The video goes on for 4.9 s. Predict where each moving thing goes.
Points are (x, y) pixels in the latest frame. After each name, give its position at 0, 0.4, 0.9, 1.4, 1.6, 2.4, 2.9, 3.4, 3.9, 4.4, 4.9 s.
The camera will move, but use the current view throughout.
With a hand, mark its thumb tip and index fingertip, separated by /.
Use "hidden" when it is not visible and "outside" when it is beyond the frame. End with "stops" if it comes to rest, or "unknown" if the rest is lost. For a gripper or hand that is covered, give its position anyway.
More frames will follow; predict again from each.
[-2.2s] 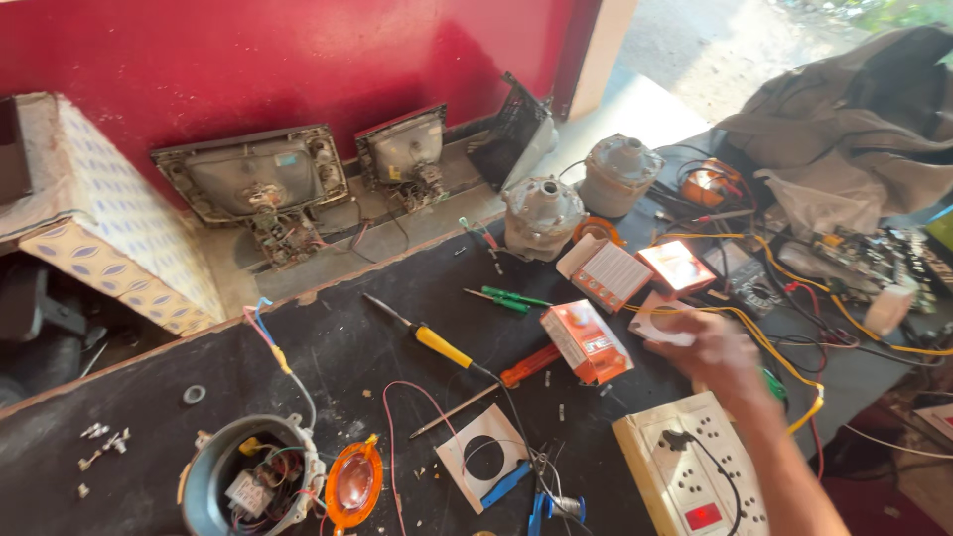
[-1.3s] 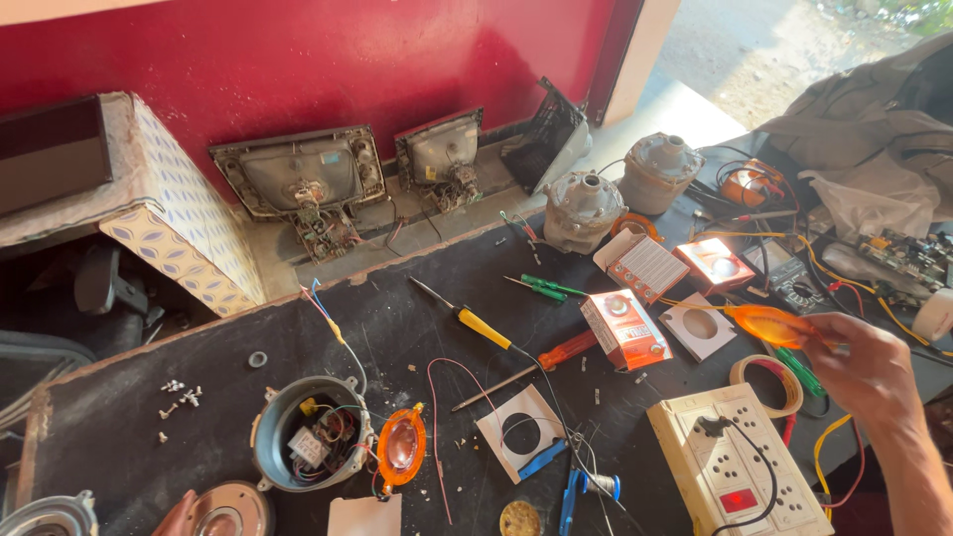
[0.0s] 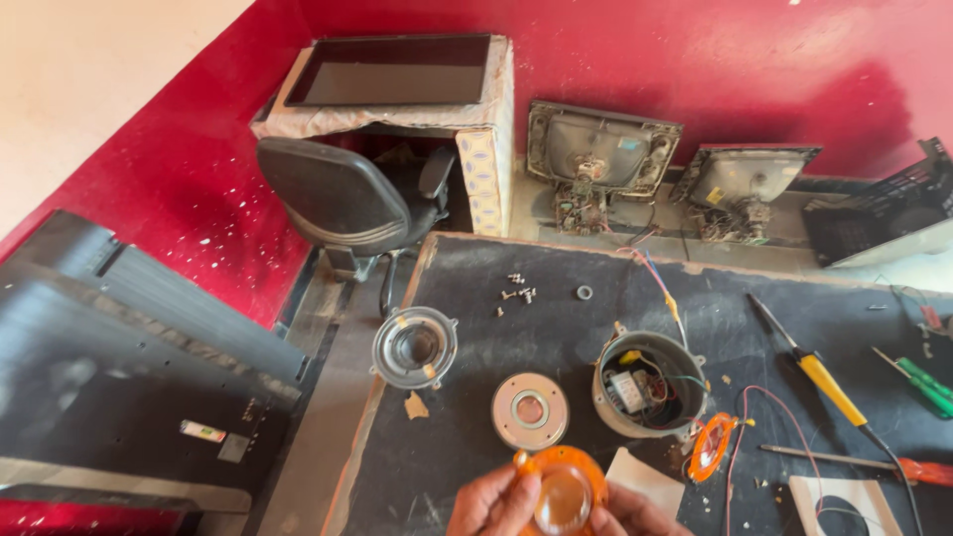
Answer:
orange speaker diaphragm: (561, 494) (640, 500) (633, 485) (625, 484) (627, 478) (527, 470) (514, 475) (485, 431) (485, 382) (488, 373) (489, 375)
round grey metal driver cover: (415, 347) (415, 347) (415, 347) (387, 367) (414, 392) (443, 472) (450, 475) (452, 457) (470, 399) (480, 385) (478, 383)
left hand: (527, 482)/(547, 471) (473, 472)/(475, 452) (365, 391)/(355, 388) (378, 368)/(373, 360) (403, 402)/(393, 387) (420, 471)/(396, 441) (420, 473)/(395, 439) (394, 436)/(408, 414) (410, 379)/(436, 364) (431, 365)/(446, 350) (443, 366)/(449, 351)
right hand: (600, 506)/(601, 481) (621, 500)/(622, 482) (656, 488)/(657, 471) (637, 481)/(637, 463) (632, 484)/(630, 465) (570, 488)/(558, 457) (559, 491)/(543, 464) (530, 449)/(531, 424) (521, 400)/(522, 379) (523, 387)/(528, 366) (519, 391)/(532, 359)

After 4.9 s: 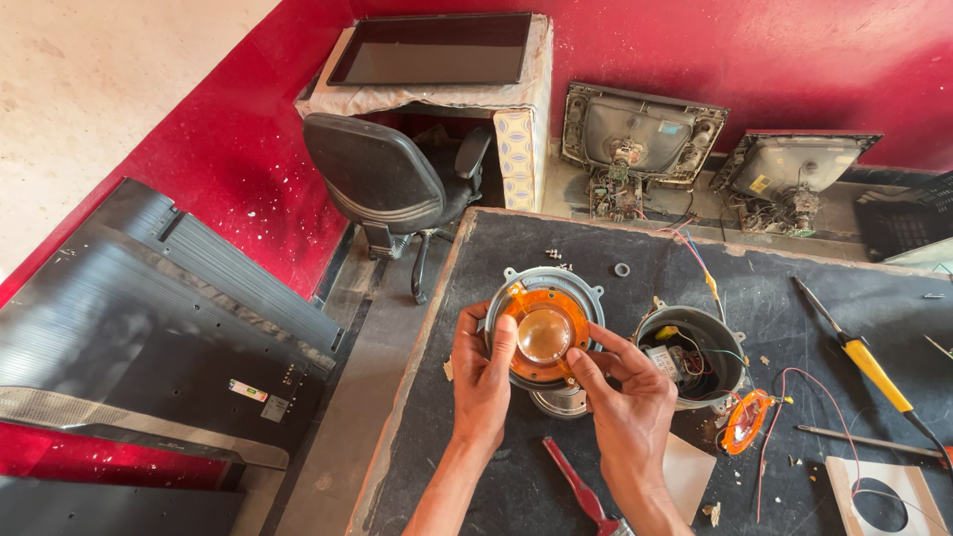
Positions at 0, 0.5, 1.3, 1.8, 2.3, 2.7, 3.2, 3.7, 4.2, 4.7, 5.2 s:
orange speaker diaphragm: (543, 337) (542, 337) (543, 338) (543, 335) (548, 335) (535, 332) (546, 336) (547, 337) (552, 340) (552, 345) (549, 355)
round grey metal driver cover: (543, 328) (540, 331) (540, 332) (540, 331) (544, 330) (533, 333) (543, 338) (547, 340) (550, 341) (552, 345) (547, 357)
left hand: (502, 320)/(507, 308) (507, 326)/(502, 311) (510, 326)/(498, 311) (496, 329)/(497, 315) (512, 333)/(503, 317) (498, 330)/(490, 315) (540, 356)/(505, 312) (547, 371)/(508, 312) (549, 370)/(515, 312) (547, 377)/(513, 316) (516, 369)/(508, 326)
right hand: (572, 356)/(588, 328) (574, 357)/(589, 325) (526, 391)/(592, 314) (529, 385)/(591, 311) (532, 390)/(594, 315) (601, 378)/(623, 332) (588, 356)/(587, 332) (588, 362)/(589, 337) (588, 367)/(593, 338) (581, 372)/(588, 344) (589, 355)/(583, 345)

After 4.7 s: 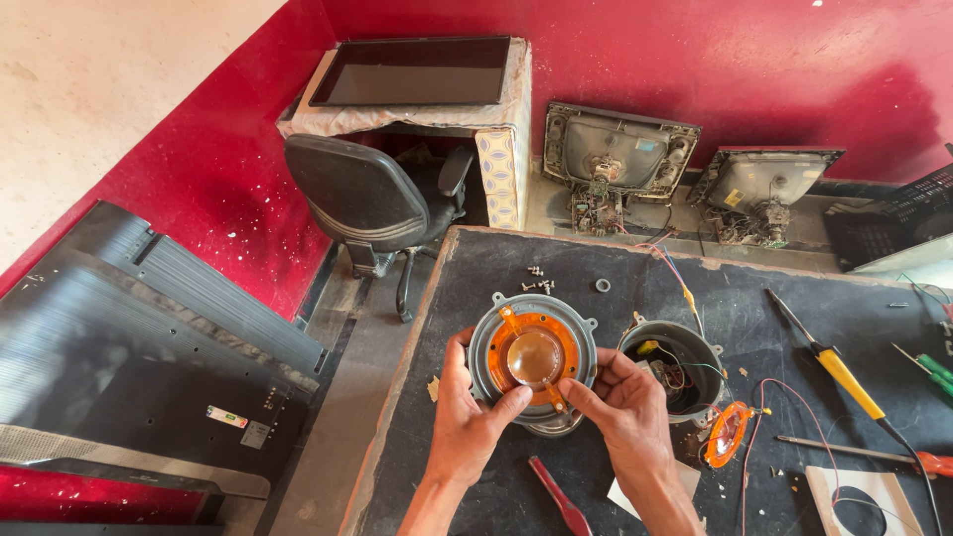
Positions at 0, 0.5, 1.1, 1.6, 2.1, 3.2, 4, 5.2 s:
orange speaker diaphragm: (533, 357) (531, 368) (538, 373) (542, 391) (543, 398) (542, 377) (520, 394) (511, 465)
orange speaker diaphragm with wire: (728, 435) (728, 435) (728, 435) (728, 435) (728, 435) (728, 435) (728, 435) (729, 464)
round grey metal driver cover: (533, 357) (529, 369) (536, 376) (540, 390) (543, 392) (541, 378) (520, 395) (511, 468)
left hand: (528, 389)/(494, 329) (499, 382)/(490, 340) (499, 369)/(500, 343) (515, 368)/(522, 357) (530, 371)/(528, 359) (505, 411)/(508, 340) (501, 424)/(481, 363) (499, 507)/(467, 444)
right hand: (563, 383)/(569, 355) (570, 366)/(565, 357) (578, 351)/(570, 340) (559, 353)/(556, 343) (555, 367)/(556, 345) (578, 375)/(583, 337) (548, 413)/(573, 359) (781, 480)/(772, 457)

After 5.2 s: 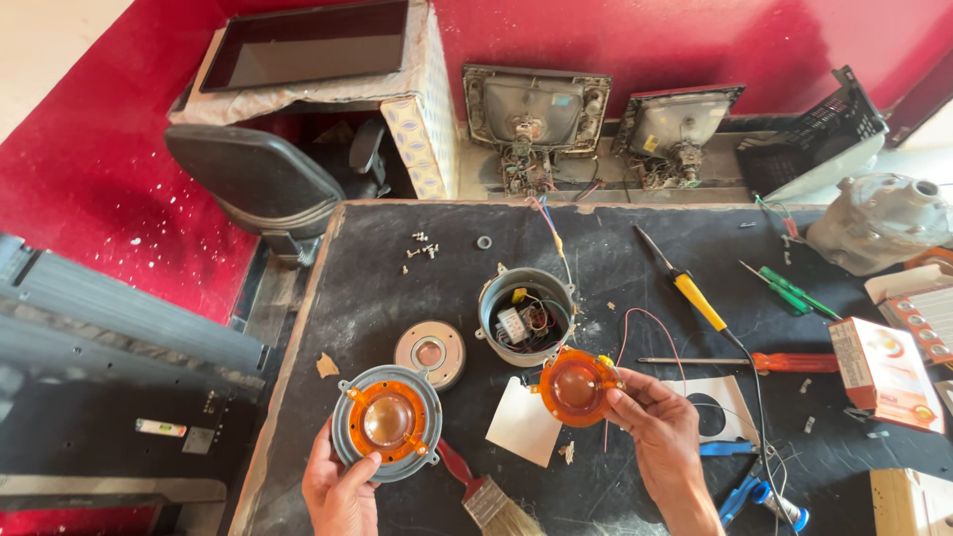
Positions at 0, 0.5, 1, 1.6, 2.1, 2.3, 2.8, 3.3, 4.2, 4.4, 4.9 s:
orange speaker diaphragm: (387, 420) (370, 410) (390, 406) (393, 407) (391, 407) (392, 407) (393, 403) (370, 394) (355, 417) (356, 417) (342, 416)
orange speaker diaphragm with wire: (578, 387) (581, 378) (543, 374) (546, 375) (542, 374) (542, 374) (542, 374) (547, 373) (544, 385) (545, 388) (531, 398)
round grey metal driver cover: (387, 423) (370, 413) (388, 408) (391, 410) (389, 409) (390, 409) (390, 407) (369, 397) (355, 420) (356, 419) (342, 419)
left hand: (374, 458)/(346, 408) (355, 443)/(332, 393) (368, 438)/(347, 383) (371, 440)/(349, 386) (370, 439)/(348, 385) (371, 439)/(348, 385) (370, 436)/(348, 382) (355, 427)/(327, 379) (346, 447)/(304, 415) (343, 447)/(297, 423) (487, 398)/(486, 349)
right hand: (617, 394)/(614, 375) (628, 390)/(630, 364) (589, 392)/(591, 363) (586, 394)/(586, 368) (584, 395)/(586, 368) (583, 394)/(585, 369) (582, 395)/(584, 369) (586, 396)/(586, 368) (590, 406)/(596, 378) (590, 406)/(596, 377) (576, 407)/(583, 376)

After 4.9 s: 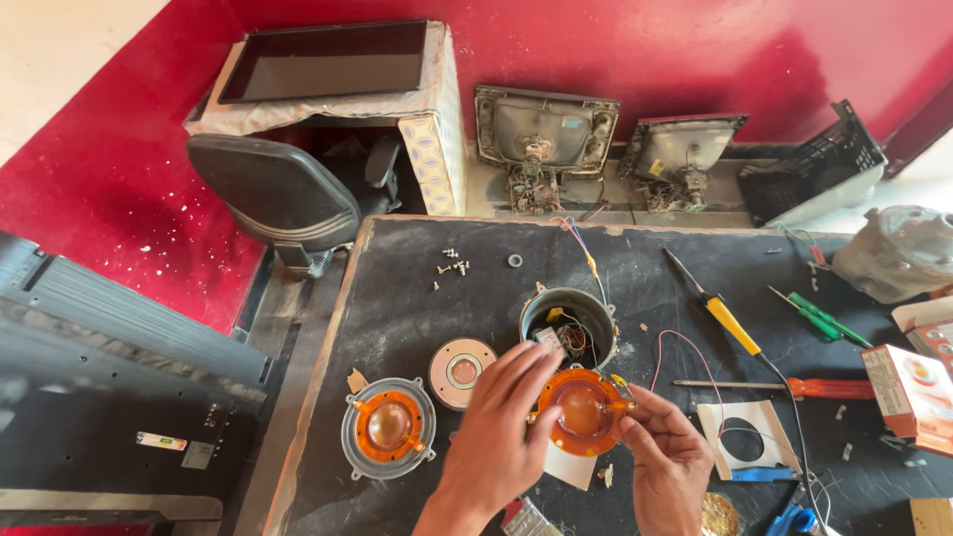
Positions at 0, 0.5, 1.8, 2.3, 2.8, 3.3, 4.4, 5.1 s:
orange speaker diaphragm with wire: (582, 412) (595, 426) (649, 408) (640, 409) (637, 413) (647, 419) (627, 403) (646, 429)
thin wire with black connector: hidden hidden (597, 426) (588, 429) (584, 437) (564, 398) hidden (594, 428)
left hand: (551, 411)/(550, 361) (585, 417)/(579, 384) (598, 446)/(603, 413) (582, 449)/(590, 418) (583, 444)/(580, 432) (561, 404)/(560, 400) (629, 477)/(627, 474) (589, 431)/(594, 429)
right hand: (626, 423)/(632, 392) (619, 429)/(635, 397) (690, 398)/(697, 372) (676, 395)/(681, 374) (672, 400)/(676, 378) (682, 405)/(686, 382) (662, 403)/(668, 386) (682, 418)/(682, 396)

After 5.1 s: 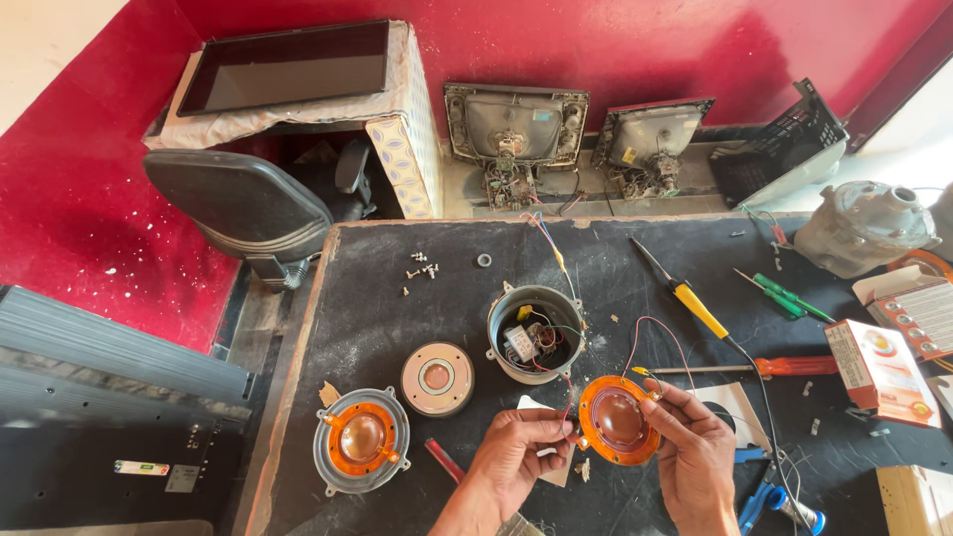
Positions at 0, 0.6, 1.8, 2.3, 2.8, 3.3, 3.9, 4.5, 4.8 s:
orange speaker diaphragm with wire: (619, 420) (614, 423) (601, 432) (602, 418) (593, 414) (598, 417) (589, 419) (596, 426) (582, 413)
thin wire with black connector: (566, 423) (557, 430) (544, 435) (526, 423) (519, 415) (527, 426) (524, 418) hidden hidden
left hand: (561, 426)/(566, 424) (544, 429)/(555, 432) (553, 448)/(548, 459) (532, 428)/(538, 437) (522, 423)/(531, 419) (518, 433)/(533, 415) (515, 422)/(523, 405) (594, 399)/(593, 347) (564, 437)/(525, 367)
right hand: (653, 406)/(653, 384) (646, 409)/(646, 384) (624, 412)/(626, 391) (630, 406)/(635, 383) (622, 406)/(629, 383) (627, 407)/(632, 383) (619, 410)/(624, 387) (612, 415)/(616, 391) (632, 408)/(624, 394)

